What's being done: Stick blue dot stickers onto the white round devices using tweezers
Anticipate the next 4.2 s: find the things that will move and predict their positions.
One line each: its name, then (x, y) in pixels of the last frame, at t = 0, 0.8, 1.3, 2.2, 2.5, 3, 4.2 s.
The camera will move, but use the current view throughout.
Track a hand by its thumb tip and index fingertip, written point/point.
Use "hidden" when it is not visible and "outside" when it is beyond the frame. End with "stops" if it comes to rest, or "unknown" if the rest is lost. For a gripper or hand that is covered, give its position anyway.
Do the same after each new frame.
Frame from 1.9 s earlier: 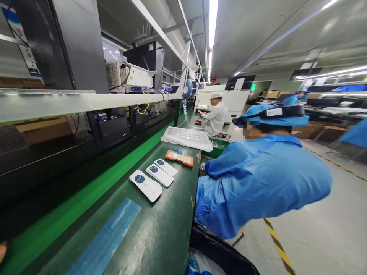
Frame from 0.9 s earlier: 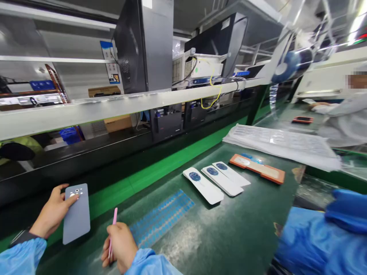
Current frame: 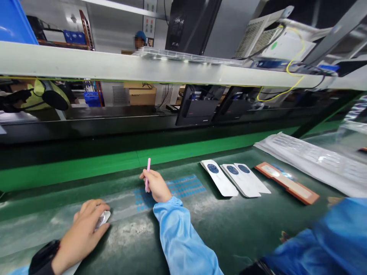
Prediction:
white phone back cover with round camera module: (85, 244) (73, 255) (81, 260) (118, 255) (119, 257) (118, 255) (118, 254)
pink tweezers: (147, 176) (144, 191) (142, 190) (135, 191) (129, 197) stops
blue dot sticker: hidden hidden hidden (127, 212) (119, 221) stops
left hand: (102, 223)/(109, 214) (82, 242)/(102, 217) (88, 232)/(96, 217) (116, 238)/(126, 214) (115, 239)/(128, 210) (114, 239)/(123, 213) (114, 239)/(124, 215)
right hand: (139, 168)/(141, 178) (135, 200)/(139, 198) (135, 199)/(138, 198) (122, 193)/(134, 198) (113, 203)/(126, 206) (123, 206)/(124, 209) (123, 206)/(125, 208)

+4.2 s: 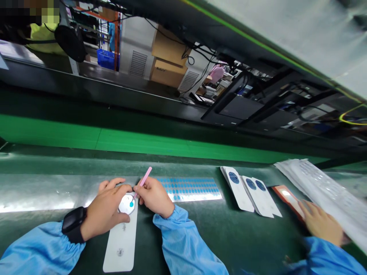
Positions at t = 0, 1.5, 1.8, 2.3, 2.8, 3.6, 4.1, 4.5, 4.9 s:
left hand: (119, 216)/(131, 196) (127, 214)/(128, 209) (129, 213)/(129, 208) (125, 210)/(130, 208) (123, 209)/(128, 209) (123, 208)/(128, 210) (124, 210)/(130, 208) (125, 209)/(128, 207) (125, 208)/(126, 212)
right hand: (133, 188)/(136, 193) (131, 190)/(134, 191) (131, 189)/(134, 191) (130, 184)/(135, 187) (130, 184)/(134, 186) (128, 183)/(135, 186) stops

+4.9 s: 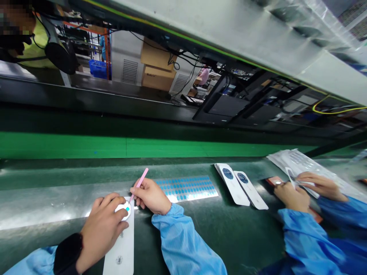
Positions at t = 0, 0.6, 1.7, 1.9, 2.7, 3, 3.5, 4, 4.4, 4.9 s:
white phone back cover with round camera module: (120, 239) (121, 239) (124, 221) (125, 219) hidden hidden hidden hidden hidden hidden
pink tweezers: (139, 185) (139, 185) (139, 182) (139, 182) (138, 182) (139, 183) (157, 170) (152, 172) stops
blue dot sticker: (127, 209) (128, 209) (117, 192) (116, 190) hidden hidden hidden hidden hidden hidden
right hand: (121, 189)/(132, 191) (122, 189)/(132, 191) (124, 185)/(134, 189) (127, 184)/(134, 190) (124, 185)/(133, 187) (128, 184)/(134, 187) (145, 166)/(151, 174) (142, 171)/(147, 176) stops

